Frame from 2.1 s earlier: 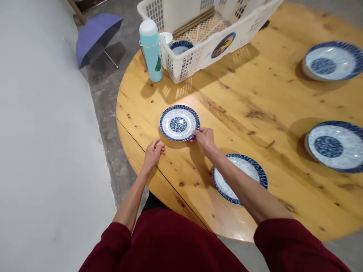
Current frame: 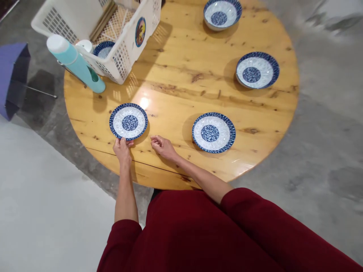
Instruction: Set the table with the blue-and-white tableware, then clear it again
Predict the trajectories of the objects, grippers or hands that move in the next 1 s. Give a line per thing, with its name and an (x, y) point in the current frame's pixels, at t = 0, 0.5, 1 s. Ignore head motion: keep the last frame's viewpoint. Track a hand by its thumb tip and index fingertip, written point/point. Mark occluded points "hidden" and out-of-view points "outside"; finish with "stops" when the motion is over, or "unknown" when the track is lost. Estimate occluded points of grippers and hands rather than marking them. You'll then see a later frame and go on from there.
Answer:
left hand: (124, 137)/(125, 140) (122, 137)/(124, 139) (136, 167)/(136, 164)
right hand: (154, 145)/(150, 140) (170, 159)/(169, 155) (209, 190)/(206, 186)

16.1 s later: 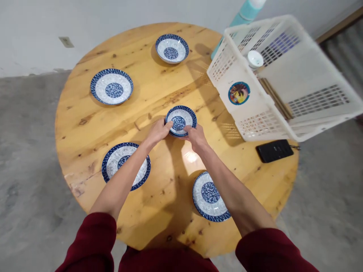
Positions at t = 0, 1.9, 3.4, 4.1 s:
small blue-and-white bowl: hidden (225, 193) (217, 193) (217, 193)
left hand: (172, 121)/(171, 123) (216, 190)/(221, 183) (192, 217)/(197, 211) outside
right hand: (184, 128)/(183, 124) (246, 204)/(240, 207) (227, 259)/(221, 247) outside

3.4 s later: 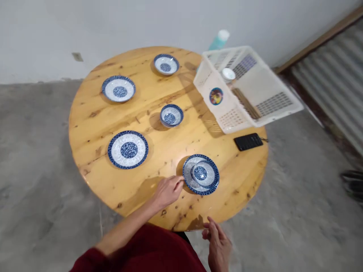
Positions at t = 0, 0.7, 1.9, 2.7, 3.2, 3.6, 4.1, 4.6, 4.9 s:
small blue-and-white bowl: hidden hidden hidden hidden hidden (173, 116) (173, 116) (166, 120) (141, 142)
left hand: (180, 183)/(185, 181) (157, 252)/(156, 239) outside/(48, 250) (44, 194)/(56, 188) (105, 124)/(112, 124) (148, 113)/(152, 109) (161, 112)/(165, 108) (146, 113)/(156, 109) (120, 128)/(131, 131)
right hand: (211, 221)/(207, 218) (214, 258)/(205, 246) (109, 255)/(110, 243) (159, 160)/(161, 154) (179, 125)/(182, 124) (178, 123)/(179, 121) (179, 123)/(178, 121) (167, 127)/(169, 129) (139, 147)/(142, 150)

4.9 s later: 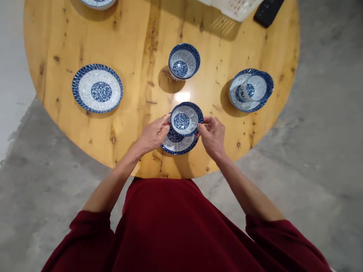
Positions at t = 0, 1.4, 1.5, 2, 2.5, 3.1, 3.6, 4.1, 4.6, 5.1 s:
small blue-and-white bowl: (186, 119) (184, 130) (184, 130) (183, 131) (179, 135) stops
left hand: (169, 126)/(176, 118) (170, 128)/(176, 127) (170, 129)/(177, 129) (163, 127)/(168, 123) (119, 149)/(124, 142) (114, 170)/(119, 162) (124, 185)/(127, 176) (105, 184)/(110, 176) (31, 181)/(43, 172) (19, 144)/(35, 139)
right hand: (197, 124)/(200, 123) (189, 142)/(189, 141) (189, 142)/(189, 141) (194, 141)/(197, 139) (195, 170)/(198, 167) (168, 175)/(170, 170) (165, 177)/(165, 172) (143, 173)/(144, 169) (88, 177)/(93, 172) (75, 156)/(85, 152)

